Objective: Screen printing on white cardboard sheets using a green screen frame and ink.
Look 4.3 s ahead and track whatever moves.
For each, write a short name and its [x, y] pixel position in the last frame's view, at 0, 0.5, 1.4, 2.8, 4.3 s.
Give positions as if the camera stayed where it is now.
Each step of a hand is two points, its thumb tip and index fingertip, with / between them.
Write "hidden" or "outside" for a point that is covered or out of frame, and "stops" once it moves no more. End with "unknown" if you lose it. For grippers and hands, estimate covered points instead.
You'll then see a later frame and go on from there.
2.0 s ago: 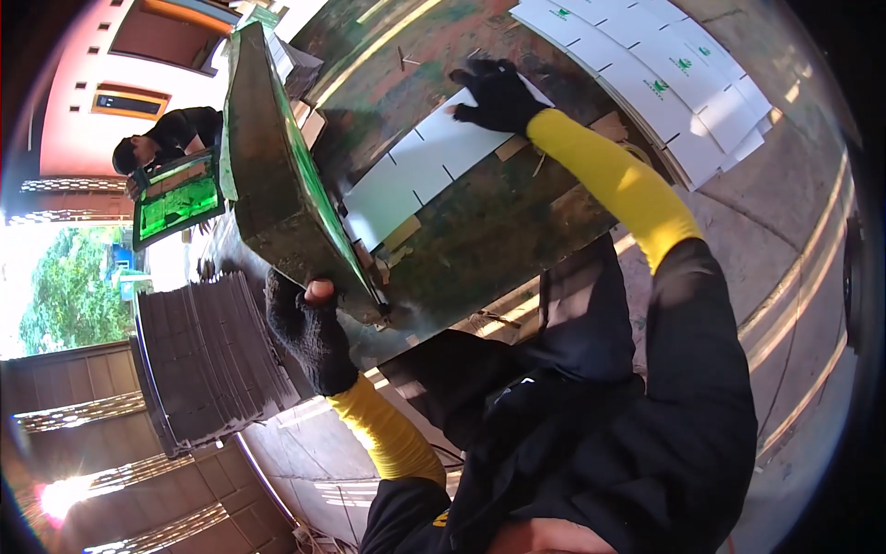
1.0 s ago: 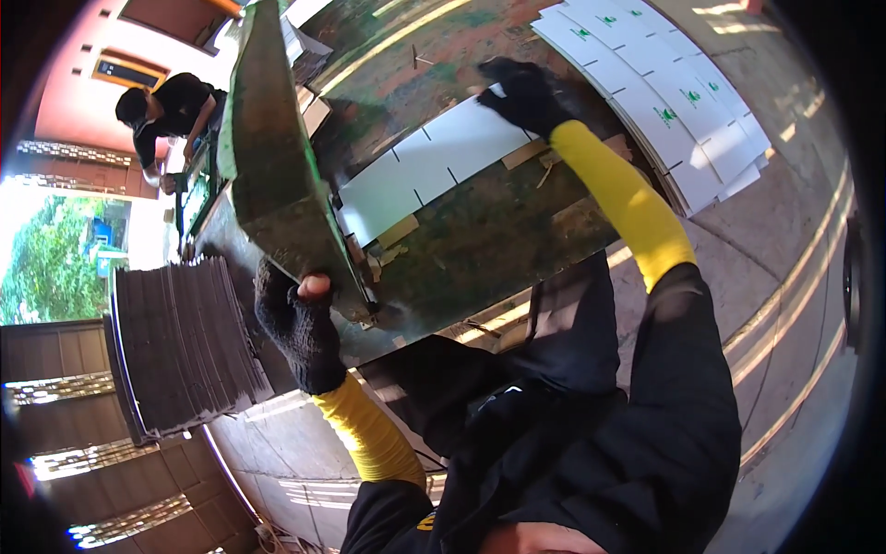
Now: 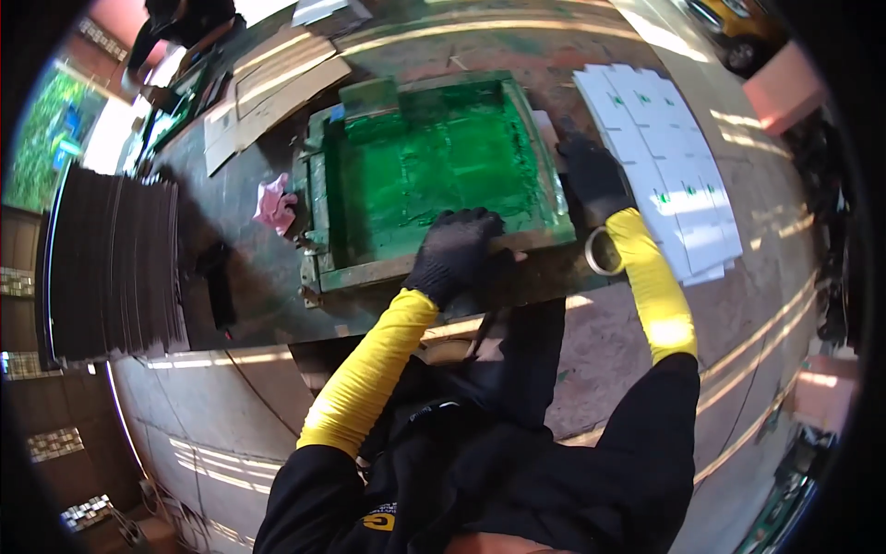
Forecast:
ink-covered squeegee: [371, 108] [347, 119] [474, 111] [452, 119] [444, 128]
left hand: [505, 258]/[493, 232] [525, 263]/[506, 237] [528, 257]/[506, 232] [531, 250]/[518, 231] [522, 257]/[504, 234]
right hand: [565, 159]/[563, 148] [361, 101]/[386, 67] [498, 80]/[532, 72] [488, 95]/[513, 80] [456, 86]/[477, 103]

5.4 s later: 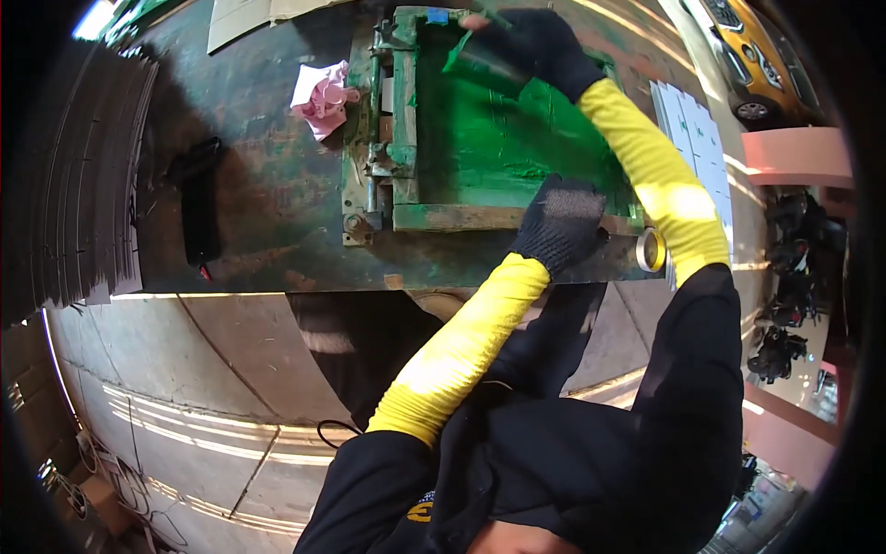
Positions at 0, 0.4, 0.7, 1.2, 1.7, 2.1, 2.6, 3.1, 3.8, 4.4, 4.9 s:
green-inked wooden screen frame: [509, 125] [509, 125] [509, 125] [563, 100] [483, 10] outside [486, 13] outside [521, 44] [532, 118] [510, 126]
ink-covered squeegee: [478, 48] [478, 35] [541, 20] [541, 20] [541, 20] [541, 20] [541, 20] [541, 20] [541, 20] [541, 20] [520, 37]
white slotted cardboard sheet: hidden hidden hidden hidden [541, 108] [563, 113] [730, 177] [714, 197] [720, 191] stops
white slotted cardboard sheet: hidden hidden hidden hidden hidden hidden [640, 153] [640, 153] [560, 116] [626, 135] [626, 135]
left hand: [600, 232]/[592, 209] [597, 237]/[588, 213] [592, 234]/[581, 211] [605, 227]/[598, 197] [573, 186]/[548, 135] [585, 175]/[547, 105] [575, 158]/[537, 109] [567, 168]/[531, 122] [598, 189]/[559, 149] [586, 224]/[583, 201] [583, 232]/[577, 209]
right hand: [469, 41]/[483, 37] outside/[470, 2] outside [570, 97]/[583, 73] [525, 153]/[501, 70] [540, 152]/[520, 56] [701, 190]/[737, 171] [691, 170]/[724, 162] [534, 103]/[552, 73] [674, 103]/[672, 98] [471, 24]/outside

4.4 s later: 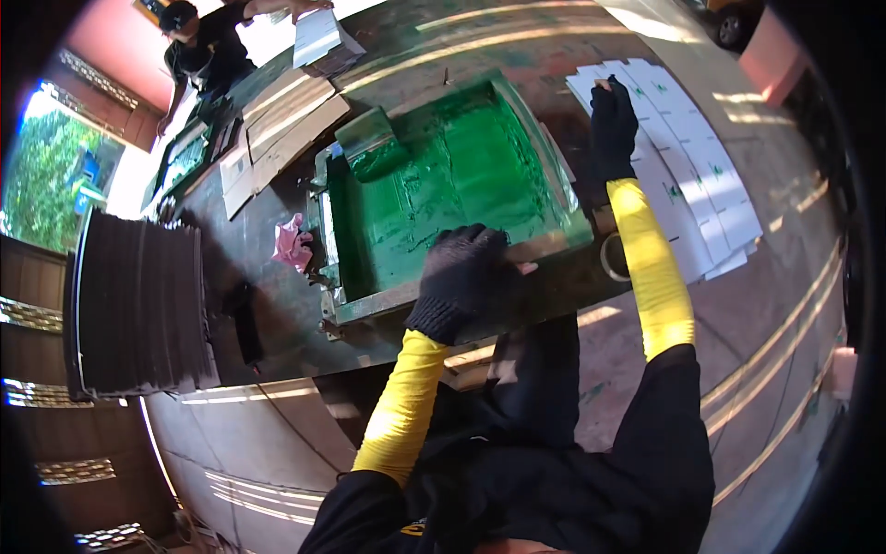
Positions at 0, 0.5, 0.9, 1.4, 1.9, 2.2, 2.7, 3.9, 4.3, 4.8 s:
green-inked wooden screen frame: [440, 194] [436, 207] [436, 207] [436, 207] [436, 207] [436, 207] [436, 207] [436, 207] [436, 207] [425, 152]
ink-covered squeegee: [370, 143] [375, 145] [357, 183] [433, 136] [425, 147] [430, 195] [295, 210] [346, 150] [356, 131] [356, 131]
left hand: [512, 266]/[498, 246] [528, 272]/[516, 253] [533, 279]/[516, 256] [535, 272]/[513, 253] [535, 274]/[515, 252] [534, 271]/[512, 252] [541, 271]/[525, 252] [522, 272]/[511, 252] [519, 272]/[507, 255] [464, 259]/[438, 242]
right hand: [584, 87]/[586, 82] [378, 137]/[394, 97] [375, 191]/[389, 159] [459, 128]/[484, 104] [453, 147]/[479, 124] [467, 187]/[485, 168] [347, 187]/[369, 159] [345, 121]/[376, 115] [369, 62]/[394, 68] [502, 167]/[486, 115]

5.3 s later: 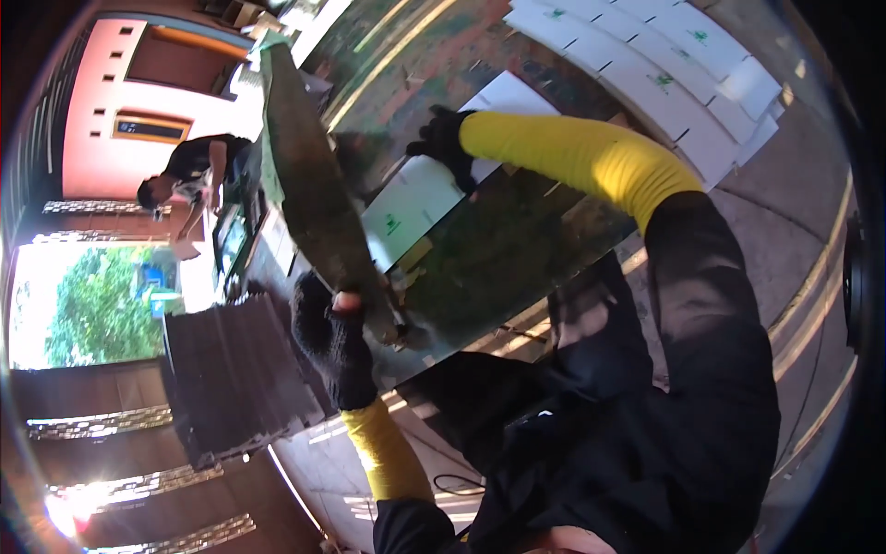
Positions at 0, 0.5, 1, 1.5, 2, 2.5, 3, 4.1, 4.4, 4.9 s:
green-inked wooden screen frame: [316, 194] [334, 196] [349, 166] [376, 166] [424, 190] [440, 198] stops
white slotted cardboard sheet: [443, 169] [482, 87] [605, 61] [614, 52] stops
yellow tape roll: [626, 179] [626, 179] [626, 179] [623, 177] [534, 243] [446, 304] stops
left hand: [341, 297]/[325, 279] [351, 292]/[339, 285] [389, 269]/[367, 276] [418, 256]/[390, 263] [498, 235]/[467, 237] [534, 254]/[503, 230] [587, 376]/[591, 360] [536, 301]/[534, 295] [522, 280]/[520, 274] [481, 233]/[477, 227]
right hand: [477, 197]/[407, 153] [514, 130]/[463, 40] [597, 75]/[619, 13] [613, 200]/[627, 166] [483, 327]/[482, 305] [564, 303]/[564, 291] [304, 132]/[310, 118] [298, 112]/[301, 89] [303, 105]/[307, 83] [306, 85]/[317, 76]

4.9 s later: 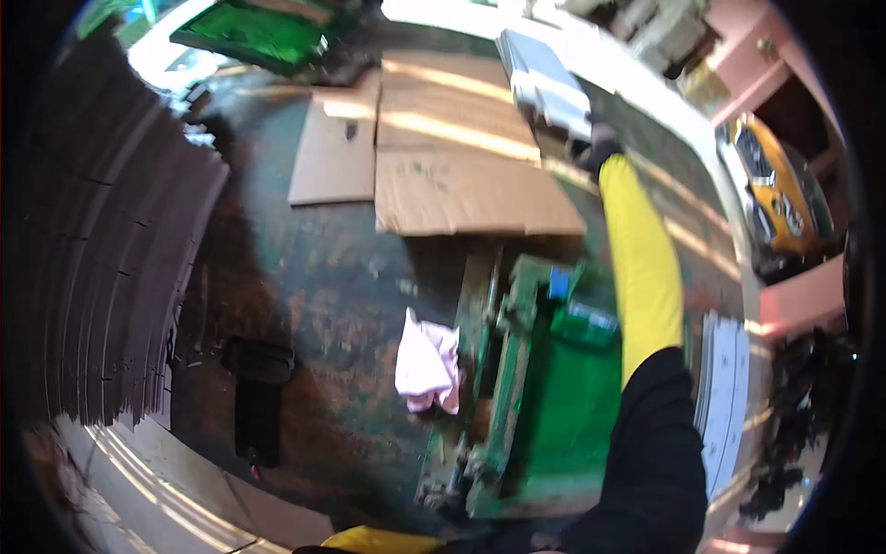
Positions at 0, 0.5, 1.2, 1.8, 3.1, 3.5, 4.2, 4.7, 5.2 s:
green-inked wooden screen frame: [581, 395] [581, 395] [581, 395] [581, 395] [581, 395] [581, 395] [592, 389] [621, 368] [633, 345]
bundle of white cardboard sheets: [547, 80] [728, 202] outside outside outside outside [723, 470] [710, 433] [637, 379]
left hand: [496, 378]/[493, 366] [510, 426]/[507, 410] [247, 522]/[262, 502] [333, 510]/[287, 478] outside/[563, 550] unknown
right hand: [591, 113]/[595, 119] [736, 298]/[729, 269] [587, 525]/[590, 513] [622, 499]/[617, 492] [638, 519]/[635, 505] outside/[548, 525] [726, 538]/[731, 528] [753, 428]/[748, 416] [677, 327]/[662, 317]

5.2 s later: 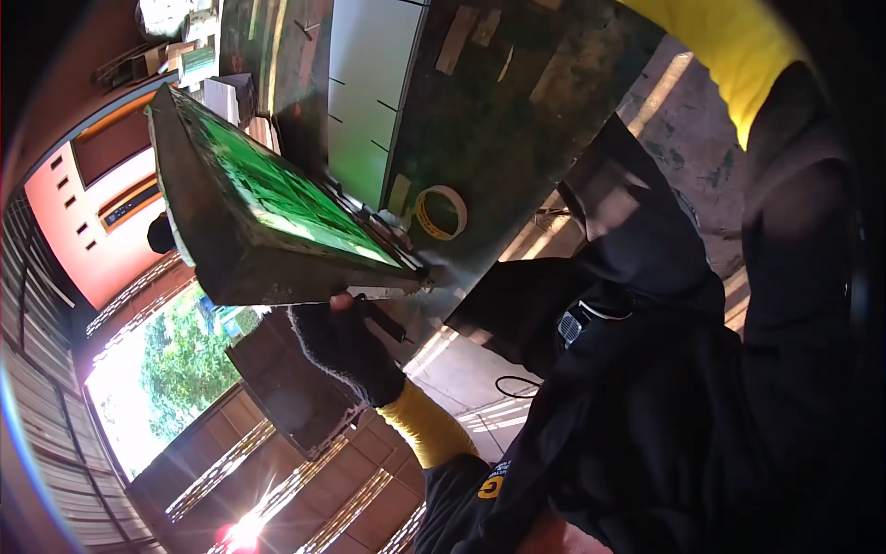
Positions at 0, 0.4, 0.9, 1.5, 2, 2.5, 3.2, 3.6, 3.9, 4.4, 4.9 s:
green-inked wooden screen frame: [270, 208] [269, 211] [267, 200] [265, 199] [265, 198] [272, 192] [285, 178] [289, 154] [296, 145] [362, 118] [405, 108]
yellow tape roll: [442, 212] [442, 212] [442, 212] [442, 212] [442, 212] [442, 212] [442, 212] [587, 47] [590, 47] [598, 49] [598, 49]
bundle of white cardboard sheets: [371, 76] [384, 87] [394, 85] [391, 83] [391, 92] [292, 164] stops
left hand: [337, 289]/[314, 277] [330, 295]/[311, 287] [334, 292]/[313, 284] [339, 287]/[319, 276] [347, 280]/[327, 273] [349, 286]/[326, 279] [340, 289]/[314, 272] [346, 271]/[318, 263] [357, 259]/[325, 259] [444, 171]/[413, 161] [500, 135]/[472, 122]
right hand: outside [373, 7]/outside outside [391, 4]/outside [392, 2]/outside [461, 247]/[441, 206] [492, 294]/[486, 273] [584, 84]/[593, 43] [561, 34]/outside outside outside

